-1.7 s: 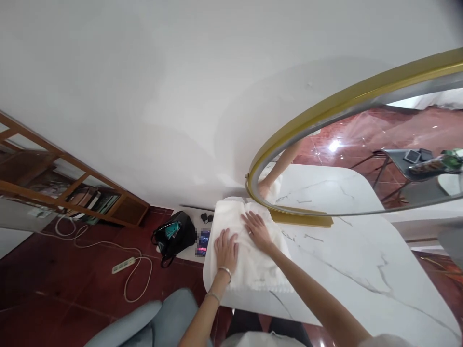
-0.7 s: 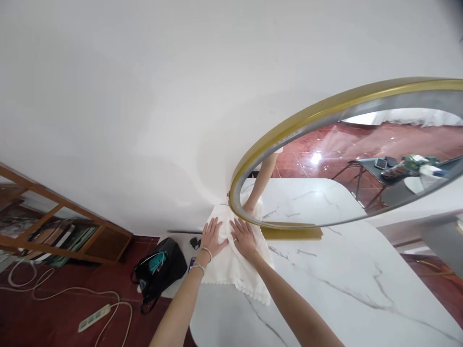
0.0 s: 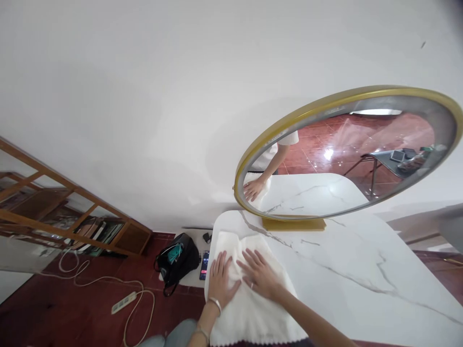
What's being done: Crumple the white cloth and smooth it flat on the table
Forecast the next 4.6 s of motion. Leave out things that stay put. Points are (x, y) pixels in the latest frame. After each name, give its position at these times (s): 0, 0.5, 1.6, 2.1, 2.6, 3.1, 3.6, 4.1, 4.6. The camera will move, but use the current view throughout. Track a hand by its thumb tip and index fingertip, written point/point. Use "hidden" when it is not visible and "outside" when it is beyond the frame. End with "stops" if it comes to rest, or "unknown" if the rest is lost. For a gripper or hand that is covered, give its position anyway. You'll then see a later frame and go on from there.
white cloth with scalloped edge: (247, 289) (239, 242) (285, 292) (331, 290) (319, 284) (283, 228) (279, 219) (276, 177) (275, 193)
left hand: (237, 277)/(232, 256) (236, 228)/(231, 218) (272, 289)/(268, 268) (312, 267)/(303, 248) (292, 267)/(292, 262) (254, 220)/(253, 216) (259, 207)/(256, 206) (256, 163)/(247, 151) (263, 191)/(260, 178)
right hand: (245, 277)/(237, 262) (241, 226)/(239, 216) (284, 292)/(278, 271) (347, 283)/(352, 270) (349, 278)/(340, 274) (303, 228)/(298, 221) (290, 216)/(279, 210) (288, 174)/(287, 158) (280, 197)/(279, 190)

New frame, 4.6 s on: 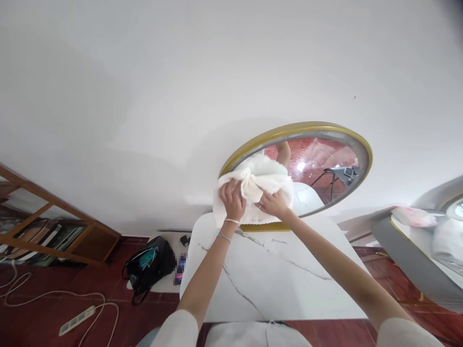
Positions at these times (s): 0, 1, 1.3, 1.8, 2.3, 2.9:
white cloth with scalloped edge: (252, 198) (251, 192) (254, 168) (296, 153) (348, 153) (297, 220)
left hand: (241, 195)/(240, 184) (237, 195)/(228, 184) (237, 171)/(224, 158) (287, 146)/(282, 127) (345, 151)/(365, 137) (284, 220)/(295, 218)
right hand: (255, 201)/(255, 195) (250, 198)/(248, 189) (248, 170)/(247, 153) (296, 150)/(317, 128) (345, 164)/(379, 152) (298, 221)/(295, 215)

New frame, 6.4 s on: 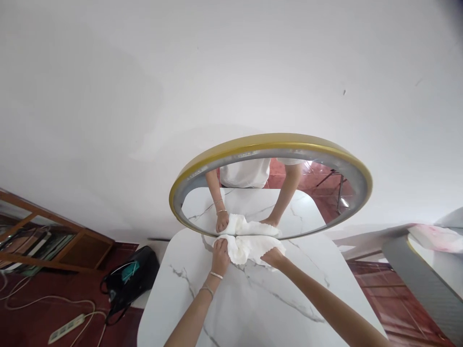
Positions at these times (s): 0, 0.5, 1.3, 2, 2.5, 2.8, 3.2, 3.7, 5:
white cloth with scalloped edge: (247, 251) (227, 207) (221, 242) (235, 252) (237, 281) (262, 326) (300, 339) (300, 330) (320, 312)
left hand: (227, 248)/(232, 243) (204, 218)/(204, 210) (212, 255)/(213, 251) (210, 246)/(212, 244) (204, 294)/(206, 290) unknown

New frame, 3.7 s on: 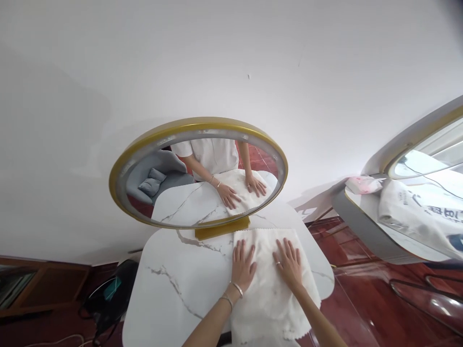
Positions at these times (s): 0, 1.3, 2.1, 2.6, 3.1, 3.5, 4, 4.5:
white cloth with scalloped edge: (271, 283) (285, 265) (288, 264) (283, 253) (270, 272) (233, 284) (219, 293) (242, 284)
left hand: (254, 263)/(255, 246) (273, 247)/(273, 233) (291, 288)/(291, 263) (284, 267)/(279, 241) (271, 296)/(268, 265) (230, 309)/(229, 278) (212, 315)/(219, 298) (242, 327)/(242, 293)
right hand: (275, 254)/(277, 240) (283, 237)/(281, 225) (292, 257)/(290, 239) (285, 231)/(284, 221) (270, 248)/(276, 235) (233, 259)/(233, 245) (226, 266)/(224, 254) (249, 261)/(250, 249)

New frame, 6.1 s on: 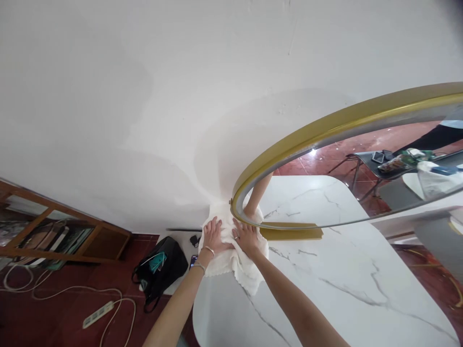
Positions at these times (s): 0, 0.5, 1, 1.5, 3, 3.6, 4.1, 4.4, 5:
white cloth with scalloped edge: (231, 246) (232, 257) (240, 315) (233, 268) (350, 303) (378, 298) (376, 306) (395, 294) (392, 209)
left hand: (233, 243)/(221, 221) (234, 257)/(223, 230) (245, 336)/(229, 291) (226, 263)/(222, 245) (341, 298)/(334, 271) (345, 265)/(343, 257) (332, 260)/(334, 255) (341, 252)/(342, 251) (342, 211)/(355, 200)
right hand: (235, 230)/(235, 219) (235, 242)/(234, 229) (247, 343)/(239, 299) (234, 269)/(230, 248) (352, 309)/(350, 282) (411, 286)/(401, 272) (418, 286)/(408, 281) (442, 271)/(437, 268) (437, 209)/outside

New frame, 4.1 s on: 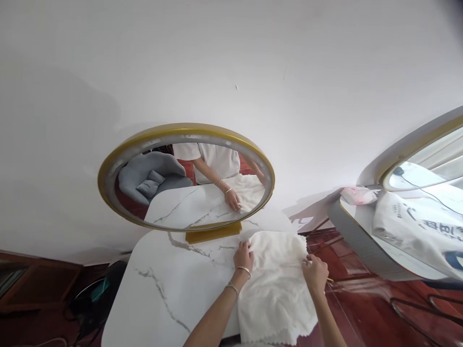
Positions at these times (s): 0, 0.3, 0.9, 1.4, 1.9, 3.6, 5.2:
white cloth with scalloped edge: (276, 284) (268, 269) (246, 202) (243, 201) (234, 198) (235, 225) (224, 222)
left hand: (248, 252)/(250, 247) (236, 243)/(238, 242) (226, 208)/(228, 199) (223, 206)/(227, 196) (220, 196)/(218, 189) (226, 222)/(232, 221) (208, 225)/(217, 220)
right hand: (306, 260)/(304, 258) (299, 243)/(301, 242) (261, 198)/(290, 196) (271, 188)/(274, 198) (253, 190)/(261, 182) (247, 218)/(250, 217) unknown

